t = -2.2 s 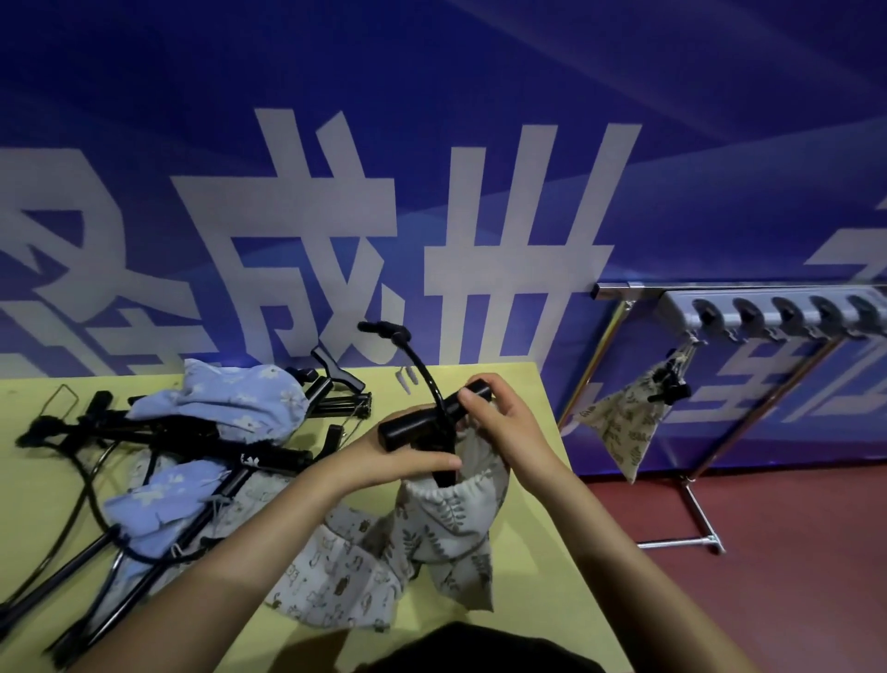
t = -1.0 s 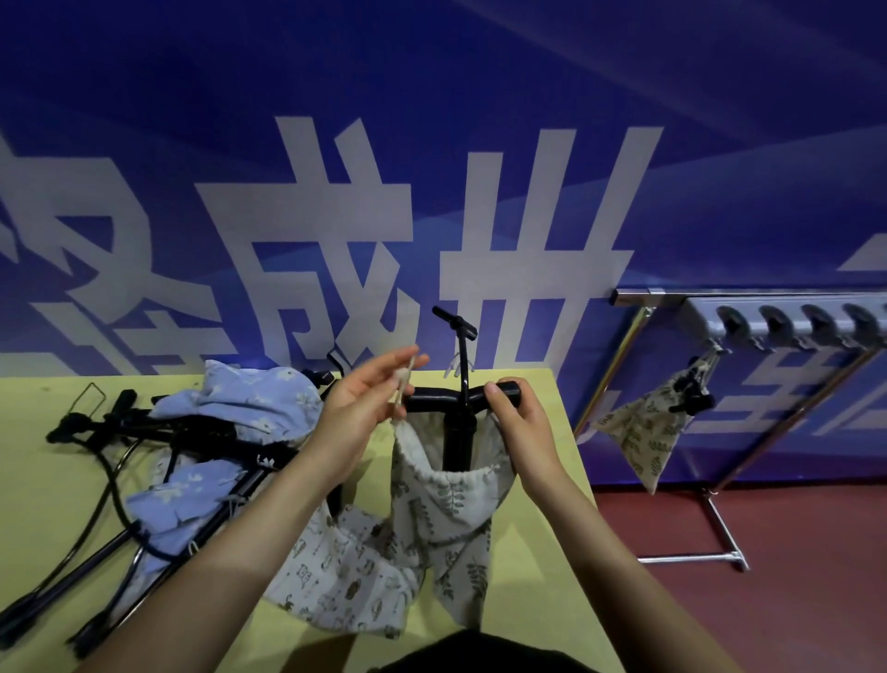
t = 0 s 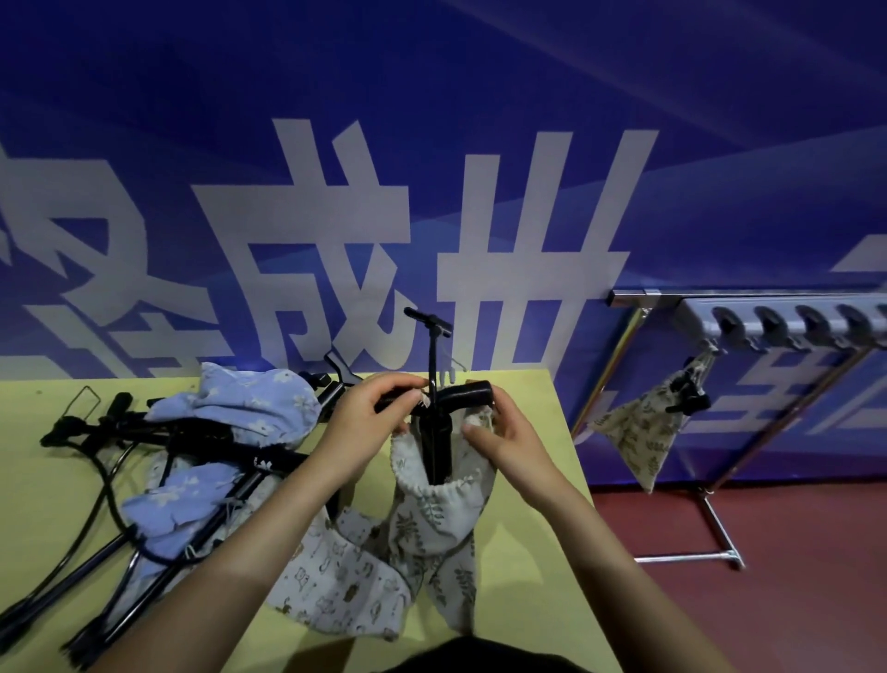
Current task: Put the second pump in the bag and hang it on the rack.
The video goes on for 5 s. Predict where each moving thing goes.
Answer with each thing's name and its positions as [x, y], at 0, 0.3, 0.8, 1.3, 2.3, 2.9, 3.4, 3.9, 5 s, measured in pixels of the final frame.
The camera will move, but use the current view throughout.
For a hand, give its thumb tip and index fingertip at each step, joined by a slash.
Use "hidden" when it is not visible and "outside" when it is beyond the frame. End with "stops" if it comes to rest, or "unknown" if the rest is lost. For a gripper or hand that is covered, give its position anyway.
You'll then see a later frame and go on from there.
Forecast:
black hand pump: [437, 419] [426, 408] [427, 409] [449, 421] [472, 424] [476, 424] [480, 414] [483, 411] [478, 436]
white leaf-print drawstring bag: [439, 525] [445, 496] [446, 498] [461, 505] [473, 484] [477, 484] [480, 482] [479, 479] [481, 497]
left hand: [414, 391]/[427, 379] [408, 387]/[417, 378] [412, 389]/[420, 379] [434, 411]/[447, 400] [454, 406]/[466, 395] [463, 403]/[473, 393] [462, 396]/[474, 377] [461, 397]/[475, 374] [465, 403]/[469, 373]
right hand: [461, 425]/[458, 391] [507, 438]/[509, 427] [522, 437]/[539, 459] [524, 387]/[517, 394] [528, 378]/[531, 398] [533, 377]/[533, 390] [526, 381]/[515, 371] [527, 381]/[524, 374] [475, 404]/[485, 402]

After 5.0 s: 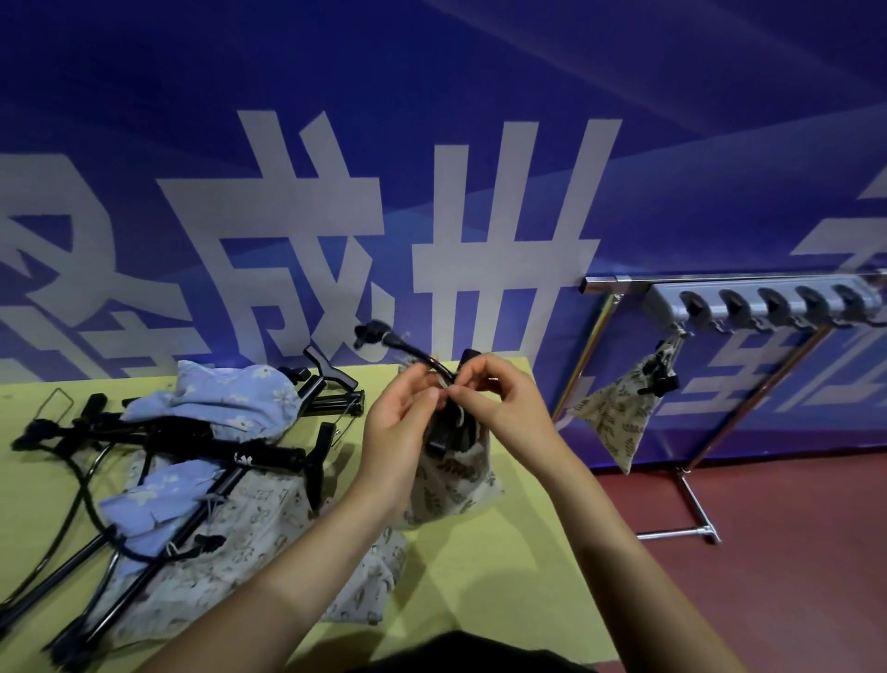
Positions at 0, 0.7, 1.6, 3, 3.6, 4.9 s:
black hand pump: [449, 420] [414, 409] [382, 427] [729, 394] [708, 381] [701, 372]
white leaf-print drawstring bag: [453, 479] [435, 479] [366, 486] [760, 447] [699, 412] [674, 397]
left hand: [436, 389]/[439, 360] [398, 374]/[354, 346] [381, 384]/[386, 369] [742, 346]/[741, 350] [722, 337]/[720, 346] [683, 323]/[689, 321]
right hand: [447, 389]/[455, 388] [419, 397]/[423, 398] [381, 356]/[375, 349] [766, 334]/[773, 344] [732, 333]/[733, 343] [722, 347]/[720, 340]

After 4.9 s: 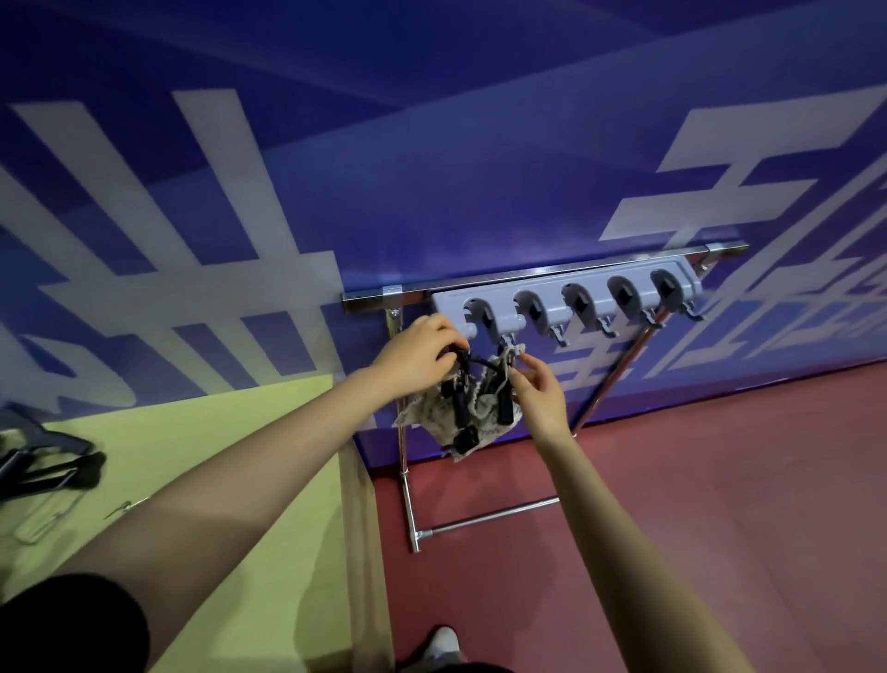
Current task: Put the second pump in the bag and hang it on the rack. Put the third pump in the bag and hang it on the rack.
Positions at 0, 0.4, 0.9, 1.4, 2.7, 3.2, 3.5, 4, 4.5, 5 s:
blue floral drawstring bag: outside outside outside outside outside outside [96, 584] outside outside outside
left hand: [453, 351]/[467, 343] [311, 414]/[327, 404] outside outside outside outside outside outside outside outside
right hand: [509, 371]/[514, 358] [386, 397]/[367, 402] outside outside outside outside outside outside outside [83, 546]/[123, 508]

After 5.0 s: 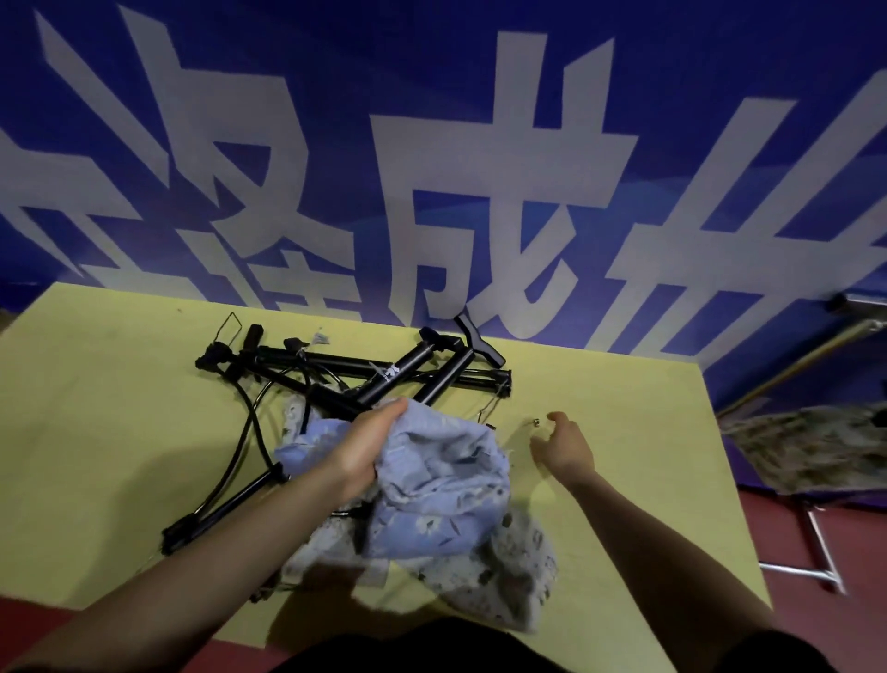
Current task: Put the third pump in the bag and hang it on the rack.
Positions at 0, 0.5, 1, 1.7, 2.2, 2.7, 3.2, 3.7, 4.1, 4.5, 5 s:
blue floral drawstring bag: [438, 482] [435, 470] [440, 472] [384, 518] [389, 542] [514, 508] [623, 523] [608, 527] [596, 518] stops
black hand pump with white logo: [312, 393] [312, 393] [312, 393] [312, 393] [312, 393] [312, 393] [312, 393] [312, 393] [312, 393] [357, 413] [351, 401]
small metal inflation needle: [536, 423] [540, 421] [497, 448] [404, 507] [407, 558] hidden hidden hidden hidden hidden hidden
left hand: [403, 402]/[423, 423] [409, 384]/[422, 400] [408, 391]/[420, 404] [338, 473]/[364, 479] [347, 491]/[369, 494] [510, 434]/[540, 444] [557, 437]/[569, 451] [532, 448]/[522, 439] [393, 445]/[400, 440] [287, 416]/[296, 417] [209, 373]/[206, 377]
right hand: [533, 441]/[549, 421] [542, 423]/[548, 426] [551, 448]/[557, 454] [407, 512]/[418, 545] [415, 557]/[417, 579] [579, 460]/[583, 437] [691, 469]/[691, 502] [665, 474]/[664, 469] [530, 442]/[535, 429] [463, 438]/[459, 467] [461, 408]/[456, 425]

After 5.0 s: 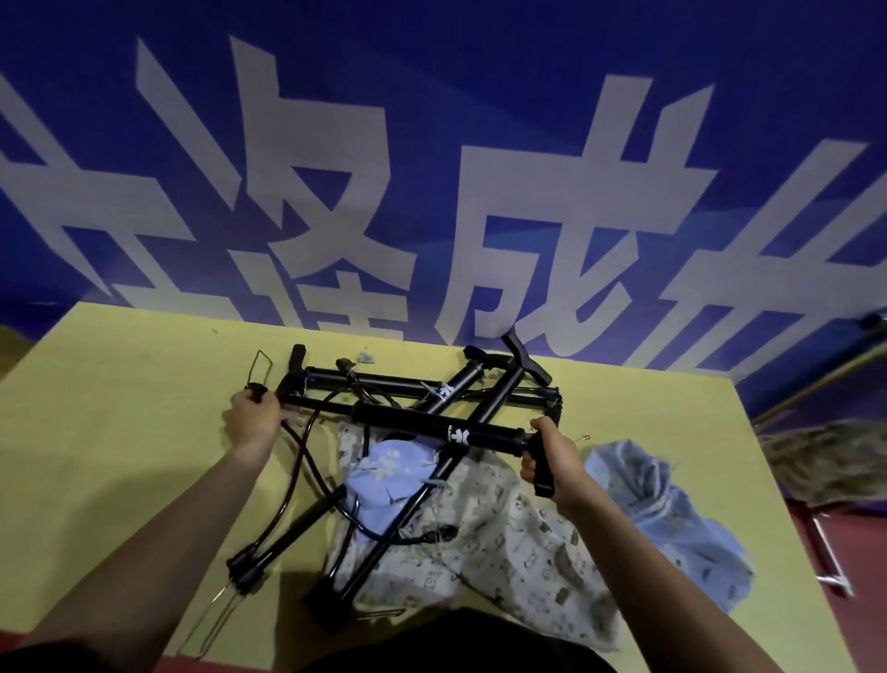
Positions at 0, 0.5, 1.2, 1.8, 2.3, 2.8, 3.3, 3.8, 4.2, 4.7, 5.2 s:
black hand pump with white logo: [409, 422] [397, 409] [449, 433] [439, 433] [449, 434] [458, 414] [427, 392] [380, 327] [351, 338] [302, 360] [303, 372]
left hand: [269, 397]/[261, 401] [220, 378]/[197, 379] [269, 370]/[269, 385] [235, 367]/[239, 395] [286, 382]/[291, 407] [342, 349]/[350, 370] [351, 339]/[377, 342] [385, 295]/[394, 313] [336, 310]/[351, 332] [274, 339]/[288, 355] [276, 335]/[293, 357]
right hand: [530, 427]/[528, 445] [538, 427]/[537, 445] [620, 465]/[618, 483] [619, 458]/[622, 479] [602, 443]/[608, 464] [580, 435]/[576, 452] [557, 414]/[533, 439] [471, 437]/[447, 419] [424, 451]/[449, 460] [390, 467]/[377, 505] [415, 460]/[428, 505]

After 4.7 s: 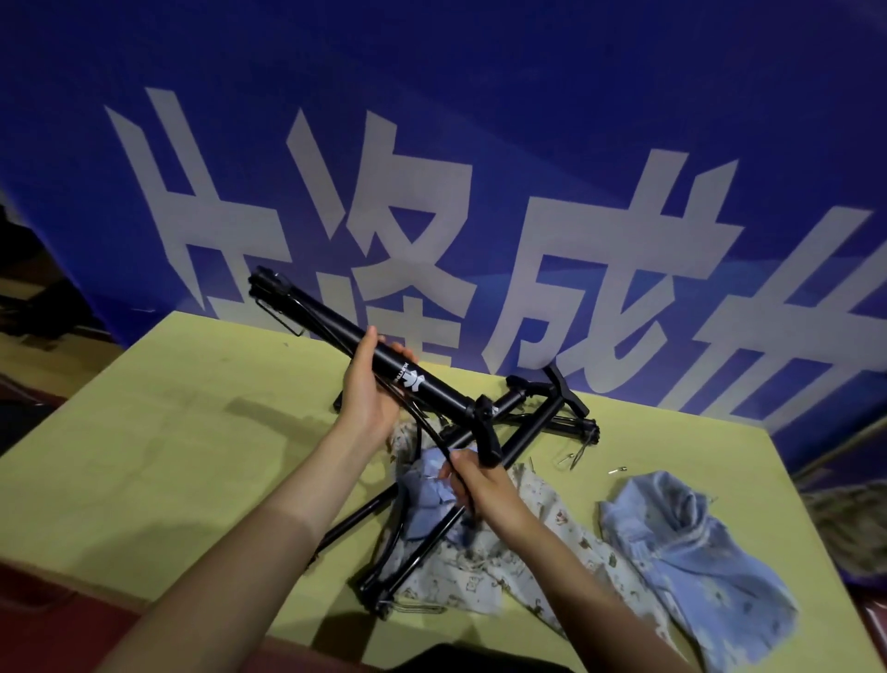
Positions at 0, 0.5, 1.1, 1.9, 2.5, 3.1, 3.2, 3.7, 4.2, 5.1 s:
black hand pump with white logo: [380, 361] [380, 370] [402, 350] [407, 337] [469, 375] [558, 418] [572, 423] [648, 459] [705, 448] [762, 453]
left hand: [378, 328]/[387, 343] [379, 326]/[388, 347] [404, 301]/[408, 322] [405, 291]/[418, 310] [472, 349]/[477, 362] [543, 384]/[561, 395] [552, 387]/[569, 402] [609, 410]/[622, 424] [708, 430]/[687, 427] [755, 429]/[699, 430]
right hand: [456, 451]/[443, 483] [480, 444]/[492, 480] [483, 442]/[498, 483] [480, 430]/[475, 478] [557, 443]/[539, 456] [664, 484]/[648, 529] [673, 511]/[677, 543] [768, 550]/[773, 576] [825, 511]/[787, 534] [823, 446]/[784, 461]

